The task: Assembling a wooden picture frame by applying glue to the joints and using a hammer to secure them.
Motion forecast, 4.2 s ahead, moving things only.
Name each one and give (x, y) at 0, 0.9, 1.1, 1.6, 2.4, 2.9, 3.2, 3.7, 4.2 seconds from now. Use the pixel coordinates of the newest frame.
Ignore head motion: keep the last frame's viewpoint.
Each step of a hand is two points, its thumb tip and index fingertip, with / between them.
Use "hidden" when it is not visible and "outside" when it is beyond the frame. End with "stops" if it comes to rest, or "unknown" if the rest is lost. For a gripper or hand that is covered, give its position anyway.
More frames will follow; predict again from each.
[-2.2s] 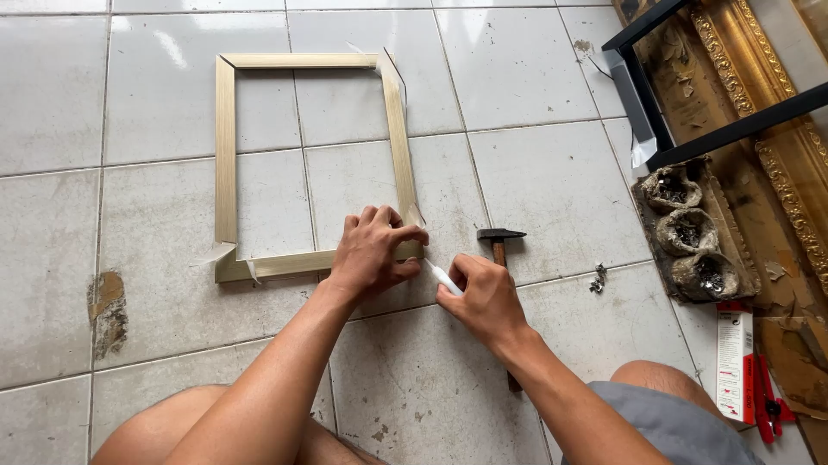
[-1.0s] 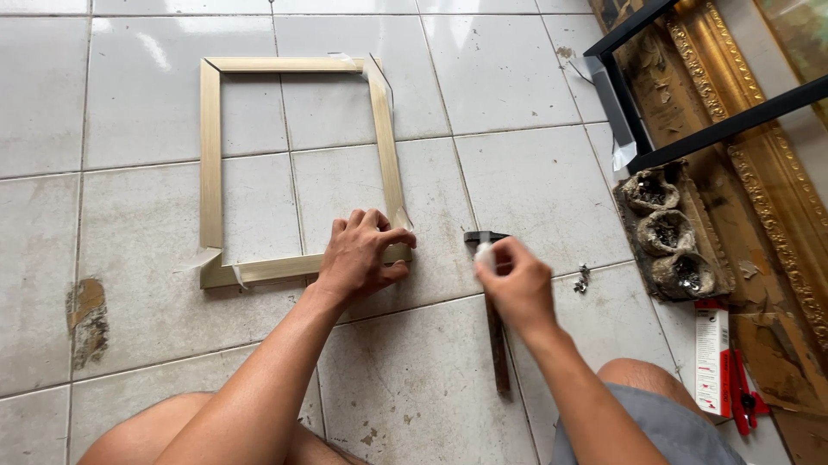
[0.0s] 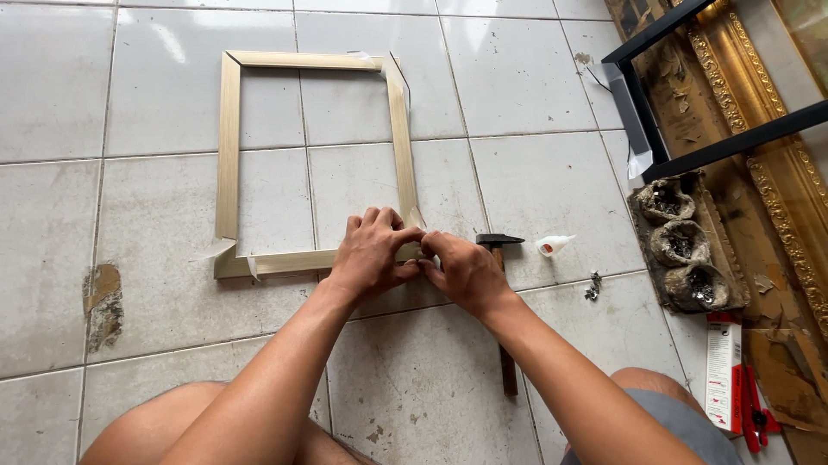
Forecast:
light wooden picture frame: (318, 159) (317, 159) (317, 158) (309, 161) (307, 171) (297, 227) (307, 227) (313, 178) (350, 161)
left hand: (411, 266)/(417, 244) (409, 265)/(418, 243) (410, 266)/(418, 246) (418, 259)/(419, 257) (264, 175)/(209, 174) (395, 206)/(377, 196) (402, 296)/(403, 260) (318, 270)/(334, 223) (407, 296)/(415, 241)
right hand: (424, 263)/(429, 254) (437, 257)/(427, 239) (450, 252)/(438, 238) (450, 246)/(447, 238) (389, 213)/(401, 197) (404, 198)/(410, 199) (382, 138)/(382, 110) (422, 164)/(423, 140) (461, 260)/(456, 234)

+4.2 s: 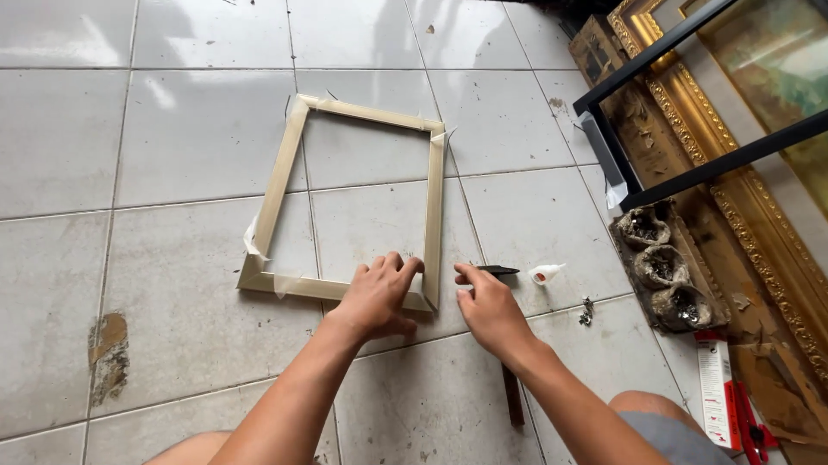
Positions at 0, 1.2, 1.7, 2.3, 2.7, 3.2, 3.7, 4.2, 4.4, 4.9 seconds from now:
left hand: (412, 329)/(417, 275) (418, 316)/(433, 283) (414, 278)/(415, 277) (417, 270)/(417, 270) (406, 310)/(400, 287) (412, 310)/(419, 280) (425, 288)/(418, 285) (390, 269)/(398, 260) (407, 305)/(399, 278) (410, 303)/(407, 283)
right hand: (462, 291)/(455, 266) (431, 288)/(443, 278) (431, 293)/(439, 277) (428, 292)/(436, 277) (443, 287)/(440, 279) (441, 275)/(431, 277) (441, 273)/(434, 280) (433, 273)/(436, 294) stops

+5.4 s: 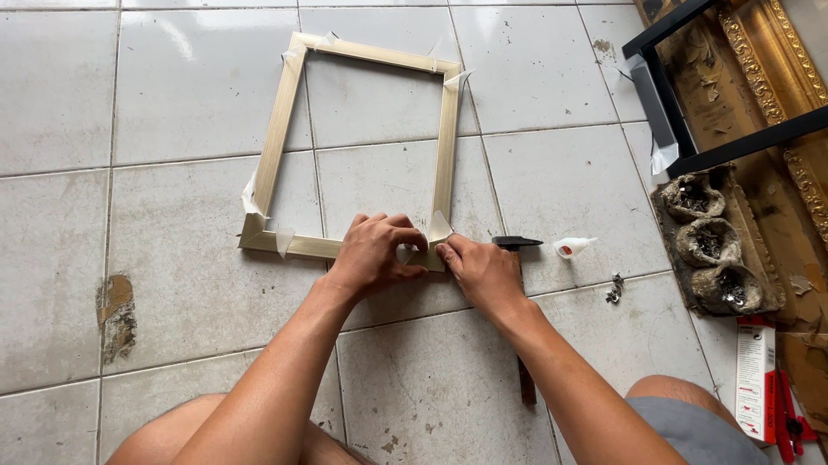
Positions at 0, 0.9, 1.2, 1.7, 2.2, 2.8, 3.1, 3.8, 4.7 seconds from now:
light wooden picture frame: (357, 152) (338, 169) (337, 169) (336, 169) (337, 167) (334, 172) (336, 170) (311, 174) (307, 174)
small white glue bottle: (572, 247) (572, 247) (572, 247) (572, 247) (572, 247) (572, 247) (576, 241) (469, 284) (459, 277)
left hand: (424, 270)/(420, 254) (427, 278)/(434, 245) (429, 278)/(436, 251) (429, 279)/(439, 249) (431, 277)/(440, 247) (429, 277)/(440, 253) (430, 275)/(439, 256) (423, 262)/(434, 240) (422, 260)/(435, 239)
right hand: (443, 245)/(453, 261) (444, 256)/(449, 263) (432, 253)/(445, 283) (447, 252)/(447, 282) (431, 258)/(442, 282) (577, 259)/(615, 248) (564, 244)/(571, 234) (466, 297)/(472, 293) (455, 286)/(465, 288)

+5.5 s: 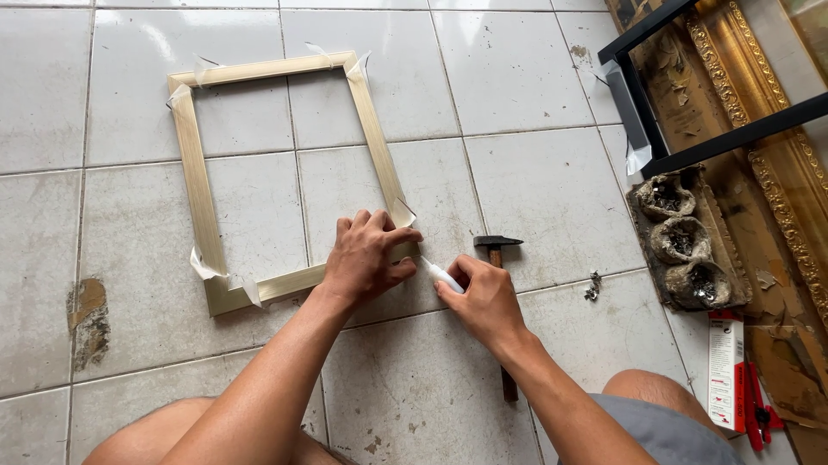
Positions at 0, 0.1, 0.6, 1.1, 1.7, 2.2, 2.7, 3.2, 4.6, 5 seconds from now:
light wooden picture frame: (288, 176) (288, 176) (288, 175) (289, 175) (294, 178) (295, 177) (293, 177) (290, 179) (298, 256) (339, 273)
small white glue bottle: (444, 278) (444, 278) (444, 277) (448, 276) (555, 242) stops
left hand: (406, 261)/(418, 239) (407, 262)/(418, 239) (406, 261)/(418, 239) (407, 262)/(418, 238) (408, 266)/(423, 243) (410, 267)/(420, 247) (409, 266)/(419, 245) (416, 262)/(419, 255) (378, 347)/(377, 319) (400, 377)/(405, 354)
right hand: (439, 284)/(449, 287) (438, 283)/(448, 288) (438, 284)/(449, 288) (444, 283)/(452, 288) (553, 257)/(589, 243) (428, 261)/(434, 249) (440, 272)/(440, 243) (442, 272)/(444, 252) (452, 331)/(452, 294) (428, 328)/(426, 309)

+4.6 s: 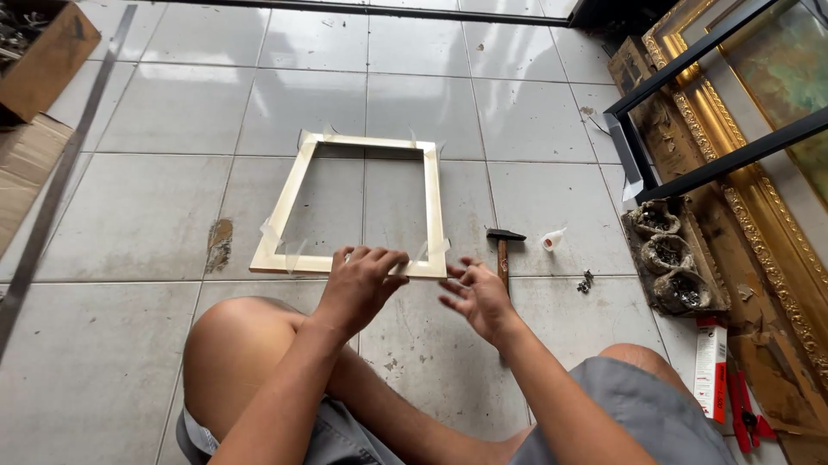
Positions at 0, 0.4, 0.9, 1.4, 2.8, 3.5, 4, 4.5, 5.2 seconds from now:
light wooden picture frame: (360, 207) (384, 219) (387, 222) (464, 128) (611, 209) (603, 209) (592, 227) (605, 281) (602, 283)
small white glue bottle: (552, 239) (552, 239) (552, 239) (552, 239) (552, 239) (552, 239) (553, 235) (489, 249) (483, 254)
left hand: (403, 280)/(405, 261) (415, 297)/(421, 282) (417, 288)/(392, 297) (407, 250)/(379, 221) (461, 265)/(472, 211) (461, 261)/(461, 222) (451, 243)/(459, 221) (452, 261)/(467, 231) (455, 263)/(469, 232)
right hand: (459, 284)/(463, 261) (440, 268)/(441, 262) (447, 255)/(443, 274) (456, 248)/(452, 247) (468, 261)/(469, 245) (479, 282)/(474, 244) (541, 232)/(542, 230) (483, 260)/(481, 258) (479, 265)/(471, 261)

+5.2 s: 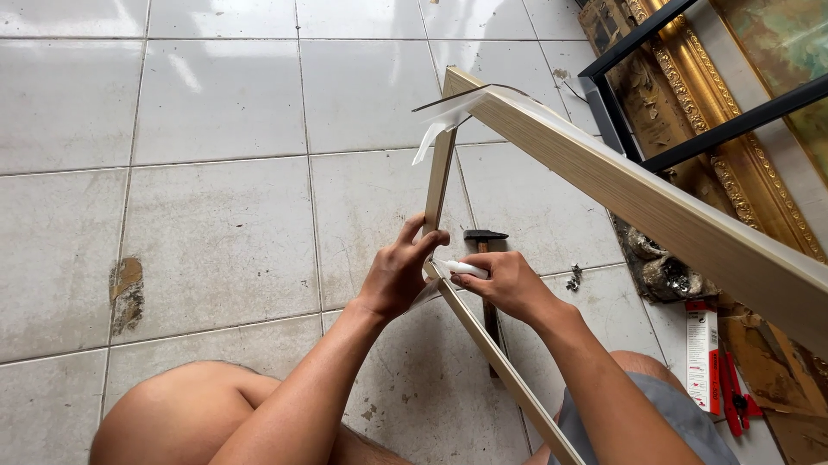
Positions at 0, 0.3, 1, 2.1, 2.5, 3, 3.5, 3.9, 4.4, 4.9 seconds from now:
light wooden picture frame: (608, 297) (609, 295) (609, 294) (608, 292) (604, 283) (582, 231) (561, 134) (516, 160) (512, 160) (569, 115)
small white glue bottle: (466, 269) (465, 268) (464, 268) (464, 268) (488, 249) (544, 239) (544, 239) hidden hidden hidden
left hand: (433, 279)/(448, 245) (429, 278)/(447, 244) (438, 276)/(448, 244) (430, 278)/(445, 244) (425, 272)/(440, 241) (424, 261)/(427, 227) (445, 265)/(428, 209) (411, 212)/(412, 210) (415, 218)/(411, 221) (399, 201)/(380, 183)
right hand: (462, 282)/(452, 275) (459, 280)/(450, 273) (456, 276)/(453, 279) (456, 274)/(454, 279) (474, 253)/(476, 255) (545, 256)/(569, 222) (466, 245)/(445, 243) (511, 228)/(494, 238) (511, 229)/(495, 241) (504, 218)/(487, 229)

